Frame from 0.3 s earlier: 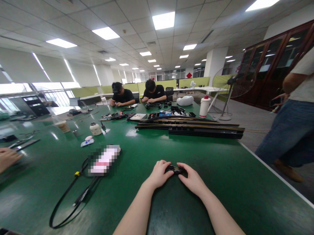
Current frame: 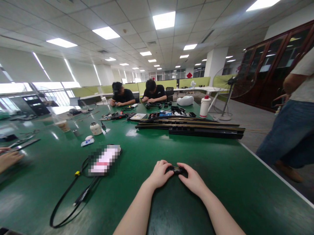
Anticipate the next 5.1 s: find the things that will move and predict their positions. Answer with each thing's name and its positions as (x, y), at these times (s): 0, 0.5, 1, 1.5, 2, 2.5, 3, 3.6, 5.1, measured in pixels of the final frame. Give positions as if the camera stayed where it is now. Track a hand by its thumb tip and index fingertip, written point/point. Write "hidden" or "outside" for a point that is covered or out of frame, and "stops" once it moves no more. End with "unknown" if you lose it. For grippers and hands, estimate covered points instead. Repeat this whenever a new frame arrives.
small green circuit board: (176, 168) (176, 168) (176, 168) (176, 167) (179, 165) (186, 160) (191, 156) (191, 156) hidden
right hand: (181, 175)/(177, 164) (178, 173)/(176, 164) (178, 174)/(175, 167) (178, 174)/(175, 169) (180, 168)/(178, 163) (185, 161)/(186, 158) (192, 158)/(193, 155) (192, 158)/(193, 155) (178, 173)/(174, 169)

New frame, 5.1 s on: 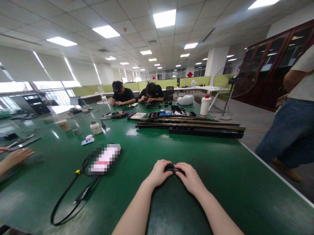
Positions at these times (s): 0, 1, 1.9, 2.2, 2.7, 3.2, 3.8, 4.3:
left hand: (172, 172)/(173, 164) (171, 171)/(173, 162) (170, 166)/(172, 161) (171, 165)/(173, 160) (170, 164)/(172, 160) (171, 164)/(173, 160) (171, 163)/(172, 158) (172, 169)/(173, 159)
right hand: (177, 172)/(174, 168) (183, 175)/(177, 161) (186, 169)/(177, 160) (186, 168)/(178, 160) (185, 164)/(179, 158) (185, 158)/(182, 155) (178, 161)/(175, 160) (177, 166)/(175, 164)

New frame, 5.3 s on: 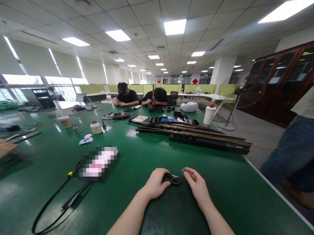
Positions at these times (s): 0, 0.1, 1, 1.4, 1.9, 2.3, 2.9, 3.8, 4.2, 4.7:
small green circuit board: (184, 170) (186, 169) (190, 167) (190, 167) (180, 172) (173, 176) stops
right hand: (184, 172)/(184, 169) (186, 170)/(187, 167) (192, 168)/(191, 165) (191, 168)/(191, 165) (179, 176)/(180, 170) (175, 183)/(172, 179) (178, 186)/(174, 173) (180, 186)/(174, 174) stops

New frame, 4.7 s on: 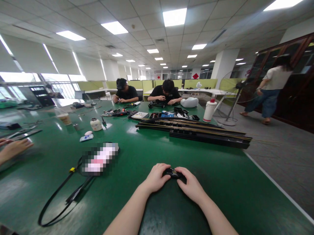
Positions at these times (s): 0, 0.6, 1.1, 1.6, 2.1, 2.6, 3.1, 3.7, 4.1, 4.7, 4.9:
small green circuit board: (175, 172) (174, 171) (174, 171) (174, 171) (178, 169) (184, 164) (187, 163) (188, 163) (187, 163) (182, 166) (179, 168)
right hand: (180, 180)/(174, 171) (177, 178)/(174, 171) (176, 177)/(174, 173) (176, 178)/(174, 174) (179, 172)/(178, 168) (185, 167)/(184, 161) (188, 165)/(188, 161) (189, 165)/(189, 161) (188, 165)/(188, 161) (182, 168)/(183, 163) (179, 171)/(178, 166)

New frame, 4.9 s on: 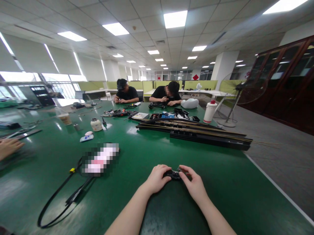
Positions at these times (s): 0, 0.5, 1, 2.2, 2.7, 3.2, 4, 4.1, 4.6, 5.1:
small green circuit board: (179, 169) (173, 172) hidden (175, 172) stops
right hand: (180, 172)/(179, 167) (175, 177)/(172, 174) (177, 178)/(172, 174) (178, 181)/(175, 169) (179, 181)/(175, 170) (179, 180)/(175, 171) (177, 178)/(174, 172) stops

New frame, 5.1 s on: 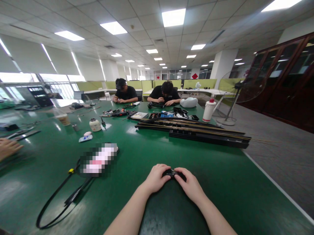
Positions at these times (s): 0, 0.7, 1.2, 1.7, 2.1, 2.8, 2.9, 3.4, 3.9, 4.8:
small green circuit board: (174, 170) (183, 165) (187, 164) (187, 164) (186, 164) (175, 169) (174, 169) hidden hidden (174, 171)
right hand: (177, 175)/(174, 171) (183, 167)/(183, 163) (188, 166)/(188, 162) (186, 166)/(187, 162) (186, 166)/(187, 163) (177, 173)/(175, 168) (176, 174)/(173, 169) (175, 177)/(171, 173) (176, 179)/(171, 175) (179, 181)/(174, 169)

